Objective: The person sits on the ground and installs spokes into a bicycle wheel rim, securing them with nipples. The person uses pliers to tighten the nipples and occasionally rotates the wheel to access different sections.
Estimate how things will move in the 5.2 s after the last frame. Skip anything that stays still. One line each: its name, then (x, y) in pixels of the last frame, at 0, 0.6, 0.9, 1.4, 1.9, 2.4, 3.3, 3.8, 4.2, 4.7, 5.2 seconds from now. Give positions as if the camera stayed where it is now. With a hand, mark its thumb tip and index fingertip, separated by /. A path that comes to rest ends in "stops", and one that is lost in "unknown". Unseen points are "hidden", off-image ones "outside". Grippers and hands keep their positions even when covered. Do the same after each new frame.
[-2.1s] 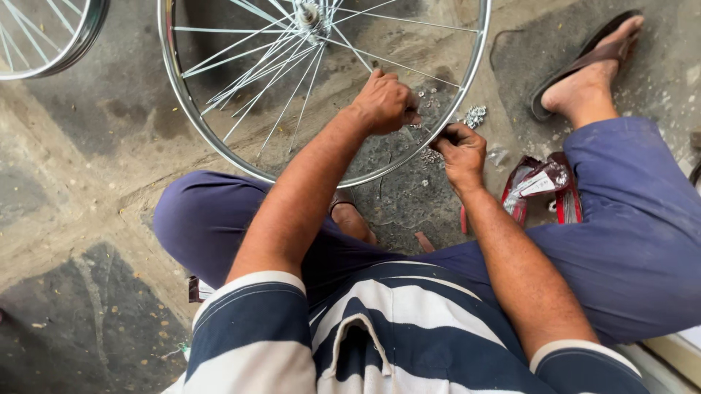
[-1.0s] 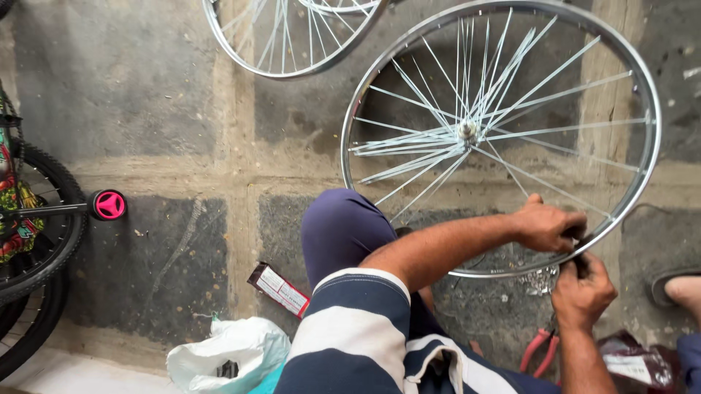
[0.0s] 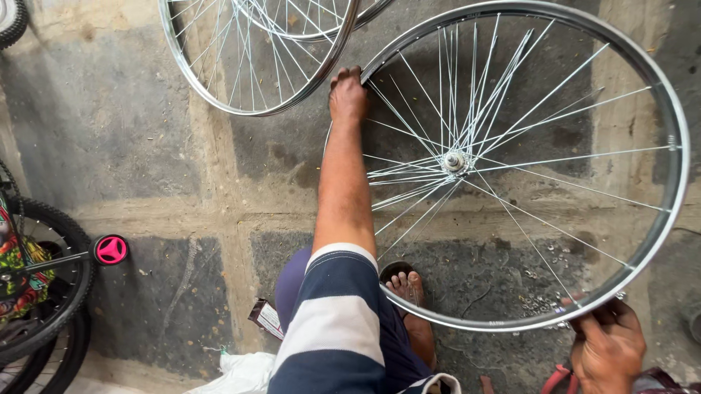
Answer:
partly laced silver bicycle wheel: (487, 164) (488, 168) (488, 171) (487, 171) (484, 170) (485, 168) (473, 175) stops
left hand: (361, 89)/(358, 72) (364, 89)/(361, 76) (367, 78)/(370, 59) (389, 58)/(392, 48) (392, 57)/(387, 48) (390, 55)/(389, 43) (418, 40)/(427, 29) (434, 51)/(428, 31) (425, 41)/(430, 29) (425, 41)/(430, 28) (422, 41)/(430, 23)
right hand: (580, 309)/(598, 299) (584, 310)/(594, 301) (583, 310)/(590, 303) (579, 309)/(587, 302) (570, 310)/(584, 298) (578, 306)/(585, 299) (569, 309)/(575, 298) (569, 311)/(577, 301) (567, 312)/(576, 300) (566, 313)/(573, 301) (561, 309)/(573, 299)

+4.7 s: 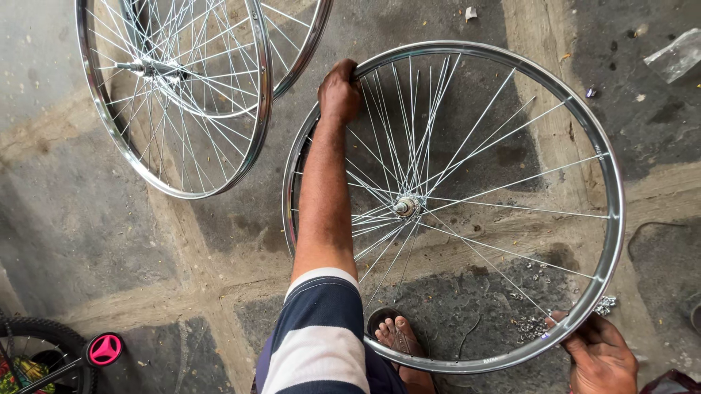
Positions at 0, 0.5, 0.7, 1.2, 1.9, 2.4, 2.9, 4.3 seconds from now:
partly laced silver bicycle wheel: (441, 206) (437, 208) (409, 179) (447, 198) (430, 190) (436, 192) (442, 195) (445, 164)
left hand: (354, 80)/(355, 66) (351, 81)/(352, 62) (391, 69)/(391, 55) (551, 280)/(558, 261) (540, 257)/(546, 237) (543, 262)/(547, 243) (549, 264)/(555, 248) (513, 301)/(526, 280)
right hand: (572, 330)/(577, 312) (566, 326)/(575, 310) (549, 294)/(552, 286) (571, 285)/(572, 278) (550, 284)/(554, 272) (554, 286)/(563, 275) (555, 286)/(561, 276) (623, 236)/(640, 233)

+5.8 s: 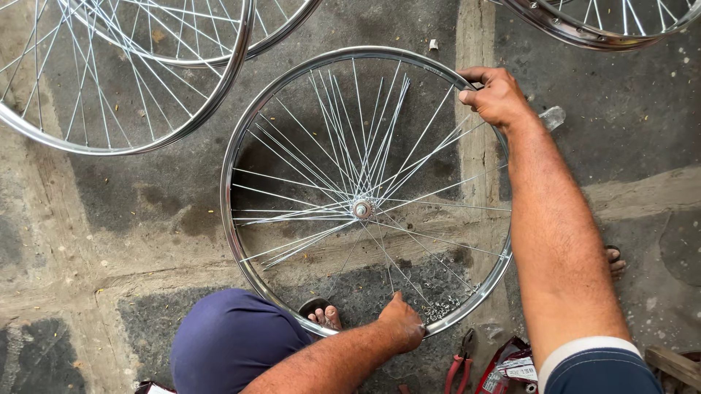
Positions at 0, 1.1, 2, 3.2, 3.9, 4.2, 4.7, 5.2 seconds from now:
partly laced silver bicycle wheel: (366, 200) (366, 201) (383, 188) (382, 216) (382, 213) stops
left hand: (411, 337)/(405, 334) (412, 337)/(409, 335) (441, 312)/(447, 298) (378, 194)/(358, 176) (374, 195)/(357, 179) (375, 196)/(358, 180) (371, 195)/(358, 180) (369, 195)/(357, 179)
right hand: (462, 100)/(457, 77) (422, 77)/(421, 46) (545, 361)/(549, 333) (518, 171)/(537, 142) (508, 149)/(521, 130) (505, 149)/(518, 138) (506, 154)/(516, 132) (502, 150)/(516, 131)

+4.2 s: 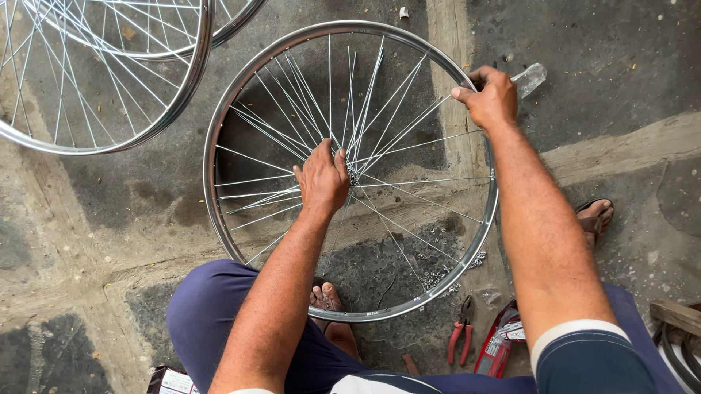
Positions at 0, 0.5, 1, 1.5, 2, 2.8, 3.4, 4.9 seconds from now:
partly laced silver bicycle wheel: (352, 172) (352, 169) (351, 166) (351, 166) (348, 171) (358, 160) (381, 164) (347, 156)
left hand: (339, 150)/(326, 142) (336, 150)/(326, 142) (335, 150)/(325, 141) (334, 151)/(325, 142) (332, 152)/(322, 142) (347, 141)/(330, 129) (343, 150)/(325, 142) (296, 154)/(303, 147)
right hand: (455, 94)/(468, 84) (457, 98)/(464, 77) (452, 94)/(463, 76) (459, 95)/(465, 78) (447, 86)/(450, 61) (515, 147)/(513, 145) (410, 277)/(393, 270) (371, 295)/(374, 275)

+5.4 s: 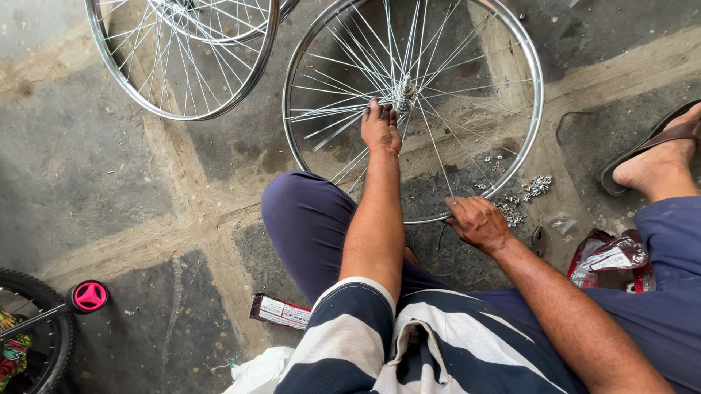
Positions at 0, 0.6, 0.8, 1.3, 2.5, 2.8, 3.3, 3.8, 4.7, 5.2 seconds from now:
partly laced silver bicycle wheel: (411, 94) (409, 97) (406, 96) (403, 97) (405, 89) (416, 86) (411, 84) (397, 78) stops
left hand: (371, 101)/(375, 99) (372, 97)/(376, 98) (369, 90)/(372, 90) (359, 93)/(360, 94) (436, 145)/(442, 148) (458, 169)/(448, 169) (487, 170)/(476, 180) (487, 155)/(481, 166) (494, 156)/(486, 162) (489, 153)/(486, 160)
right hand: (446, 222)/(448, 200) (447, 222)/(447, 199) (446, 219)/(446, 197) (448, 215)/(448, 194) (458, 195)/(454, 196) (459, 211)/(453, 208) (547, 162)/(552, 154) (491, 183)/(489, 178) (515, 181)/(518, 176) (520, 185)/(520, 181)

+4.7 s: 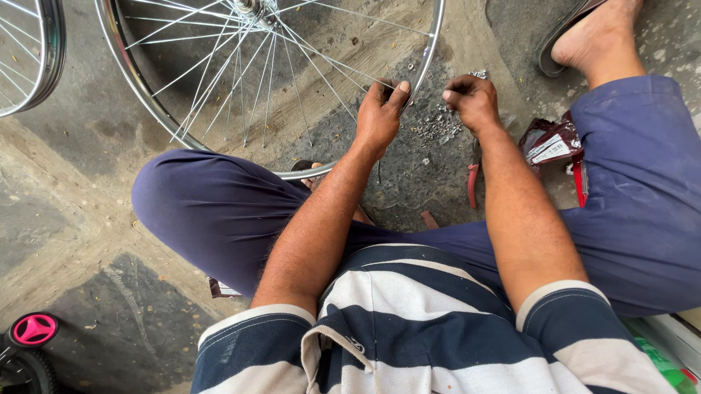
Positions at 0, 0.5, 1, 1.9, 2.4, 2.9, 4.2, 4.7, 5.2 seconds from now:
partly laced silver bicycle wheel: (261, 13) (259, 13) (258, 18) (267, 35) (267, 33) (270, 24) (267, 32) (267, 33) (271, 23)
small metal spoke nipple: (451, 92) (453, 95) (440, 98) (412, 105) (416, 98) (417, 99) hidden hidden hidden
right hand: (444, 96)/(446, 89) (451, 98)/(450, 94) (437, 104)/(438, 105) (416, 107)/(417, 97) (417, 100)/(426, 92) (412, 100)/(416, 90) (450, 116)/(450, 118) (442, 109)/(445, 114) (431, 118)/(437, 116)

